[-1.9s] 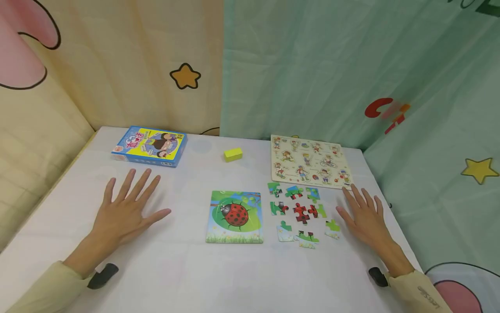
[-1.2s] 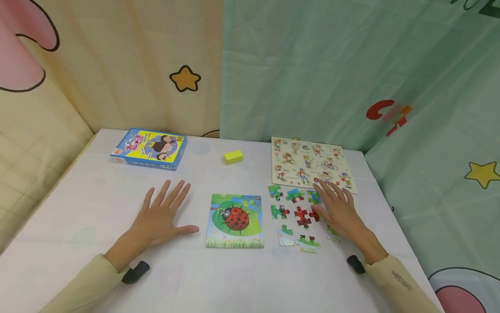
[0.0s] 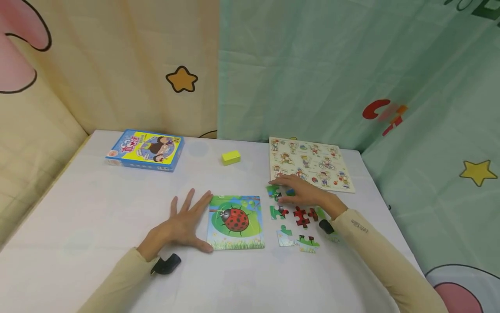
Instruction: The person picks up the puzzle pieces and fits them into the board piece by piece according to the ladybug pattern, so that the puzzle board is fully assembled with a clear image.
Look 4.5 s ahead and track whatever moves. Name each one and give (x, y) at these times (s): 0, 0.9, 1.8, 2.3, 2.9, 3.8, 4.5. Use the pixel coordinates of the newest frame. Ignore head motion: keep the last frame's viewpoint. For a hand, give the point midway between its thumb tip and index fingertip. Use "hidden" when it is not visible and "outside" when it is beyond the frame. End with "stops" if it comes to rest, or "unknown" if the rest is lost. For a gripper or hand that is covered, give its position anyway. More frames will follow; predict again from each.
green corner puzzle piece: (273, 191) (275, 193) (261, 200) (245, 203) (229, 206) (225, 207) (221, 203)
right hand: (272, 193) (271, 197) (257, 202) (241, 208) (224, 213) (217, 214) (217, 214)

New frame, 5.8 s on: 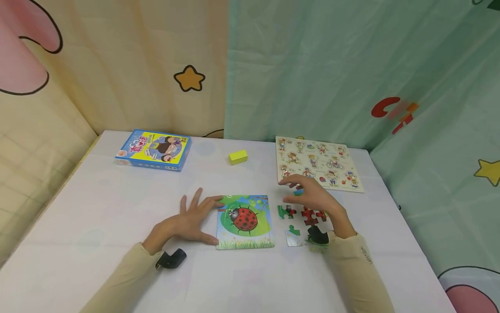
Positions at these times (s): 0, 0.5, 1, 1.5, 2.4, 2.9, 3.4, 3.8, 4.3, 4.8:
blue, green and red edge puzzle piece: (298, 192) (298, 192) (301, 196) (299, 196) (291, 194) (273, 199) (256, 203) (253, 204) (249, 204) (248, 204)
right hand: (281, 193) (299, 198) (303, 197) (303, 198) (292, 198) (275, 201) (258, 207) (252, 209) (244, 210) (244, 210)

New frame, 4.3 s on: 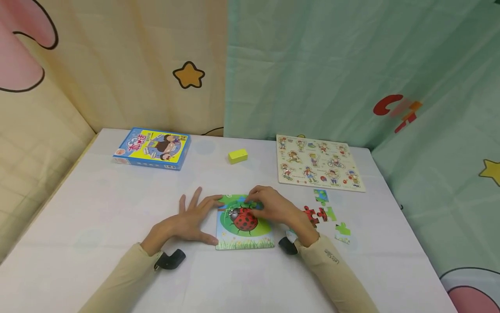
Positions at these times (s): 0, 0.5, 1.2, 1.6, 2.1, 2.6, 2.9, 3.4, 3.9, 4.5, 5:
right hand: (245, 210) (244, 210) (245, 210) (245, 210) (261, 201) (297, 196) (312, 196) (320, 198) (319, 200) (319, 200) (313, 199)

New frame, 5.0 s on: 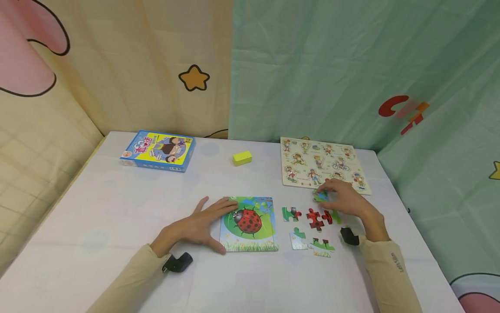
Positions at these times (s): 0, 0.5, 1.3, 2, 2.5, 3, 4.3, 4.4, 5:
blue and green corner puzzle piece: (321, 197) (307, 198) (281, 207) (265, 205) (263, 205) (263, 205) stops
right hand: (318, 201) (303, 204) (277, 212) (261, 212) (260, 213) (260, 214) (265, 213) (268, 210) (287, 217)

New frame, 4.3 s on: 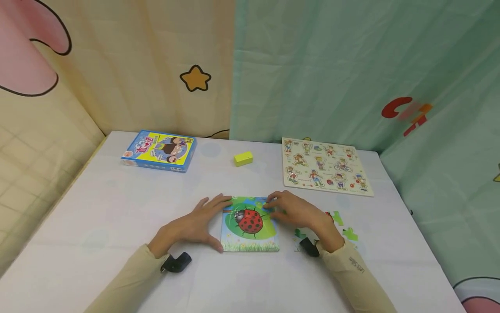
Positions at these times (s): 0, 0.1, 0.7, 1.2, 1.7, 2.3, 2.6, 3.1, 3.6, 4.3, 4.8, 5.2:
green puzzle piece with ladybug head: hidden hidden (292, 213) (292, 213) (291, 211) (282, 206) (272, 208) (254, 215) (240, 219) (236, 219) stops
right hand: (266, 214) (269, 212) (288, 218) (290, 217) (290, 217) (281, 213) (272, 214) (254, 221) (241, 222) (235, 226) stops

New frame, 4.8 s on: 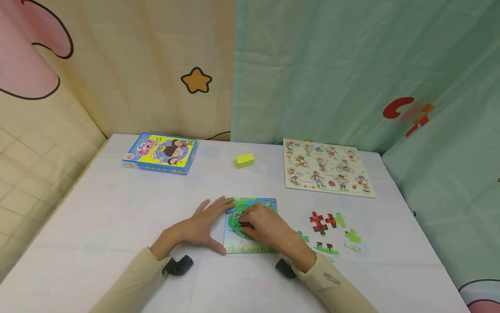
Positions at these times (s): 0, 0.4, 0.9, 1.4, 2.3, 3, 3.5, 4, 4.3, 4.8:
left hand: (230, 229) (230, 221) (229, 217) (231, 217) (229, 226) (229, 226) unknown
right hand: (237, 229) (238, 228) (239, 230) (242, 225) (300, 216) (311, 227) stops

